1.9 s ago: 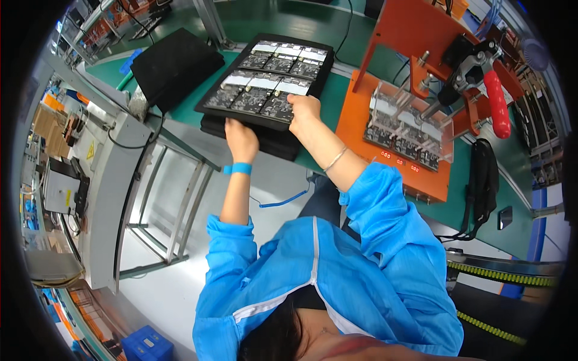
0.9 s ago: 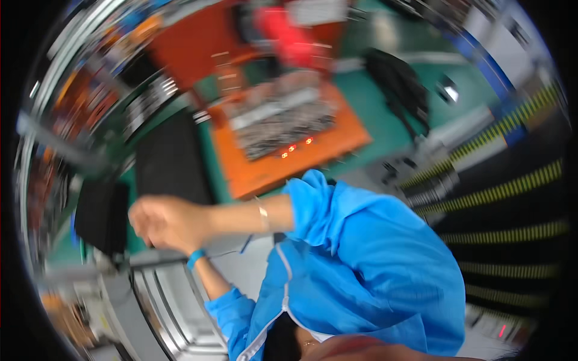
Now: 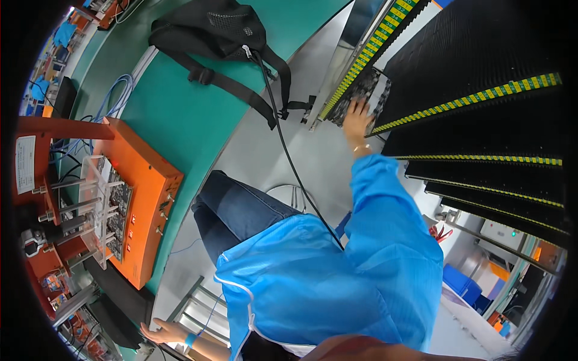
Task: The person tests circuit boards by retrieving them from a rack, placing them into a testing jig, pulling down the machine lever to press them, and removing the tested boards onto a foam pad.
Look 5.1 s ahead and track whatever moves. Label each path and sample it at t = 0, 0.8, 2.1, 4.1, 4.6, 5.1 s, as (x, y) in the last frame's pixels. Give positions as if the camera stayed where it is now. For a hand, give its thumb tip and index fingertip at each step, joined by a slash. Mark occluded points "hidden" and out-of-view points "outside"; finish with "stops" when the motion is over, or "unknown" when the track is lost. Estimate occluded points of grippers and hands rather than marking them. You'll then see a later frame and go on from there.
circuit board panel with white strip: (359, 99) (208, 303) (155, 280) stops
left hand: (150, 319)/(139, 322) (165, 287)/(185, 272) (165, 319)/(158, 302) stops
right hand: (349, 113)/(356, 98) (263, 308)/(226, 316) (62, 284)/(47, 286) unknown

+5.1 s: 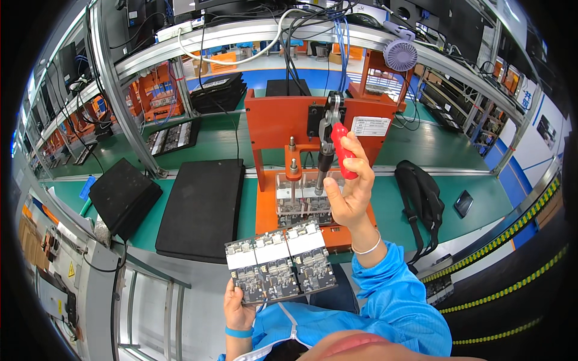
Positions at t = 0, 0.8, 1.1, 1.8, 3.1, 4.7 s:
circuit board panel with white strip: (280, 263) (279, 264) (279, 264) (277, 265) (268, 268) (194, 272)
red-handled press lever: hidden (344, 150) (345, 150) hidden (342, 53) hidden
left hand: (236, 287)/(241, 271) (235, 288)/(242, 272) (235, 288)/(240, 272) (233, 290)/(240, 274) (226, 298)/(228, 279) (163, 310)/(159, 294)

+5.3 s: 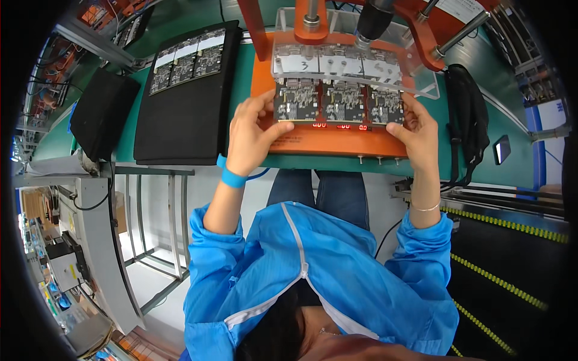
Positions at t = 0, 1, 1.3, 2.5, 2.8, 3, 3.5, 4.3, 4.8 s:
circuit board panel with white strip: hidden hidden hidden (404, 227) (435, 249) (418, 260) (286, 202) (294, 171) (293, 170)
red-handled press lever: hidden hidden hidden outside outside outside outside (445, 8) (446, 10)
left hand: (289, 130)/(274, 96) (264, 120)/(240, 100) (243, 171)/(226, 155) (214, 140)/(229, 136) (310, 185)/(332, 195) (330, 200)/(360, 217) (220, 222)/(236, 197) (230, 194)/(244, 173) (229, 194)/(241, 173)

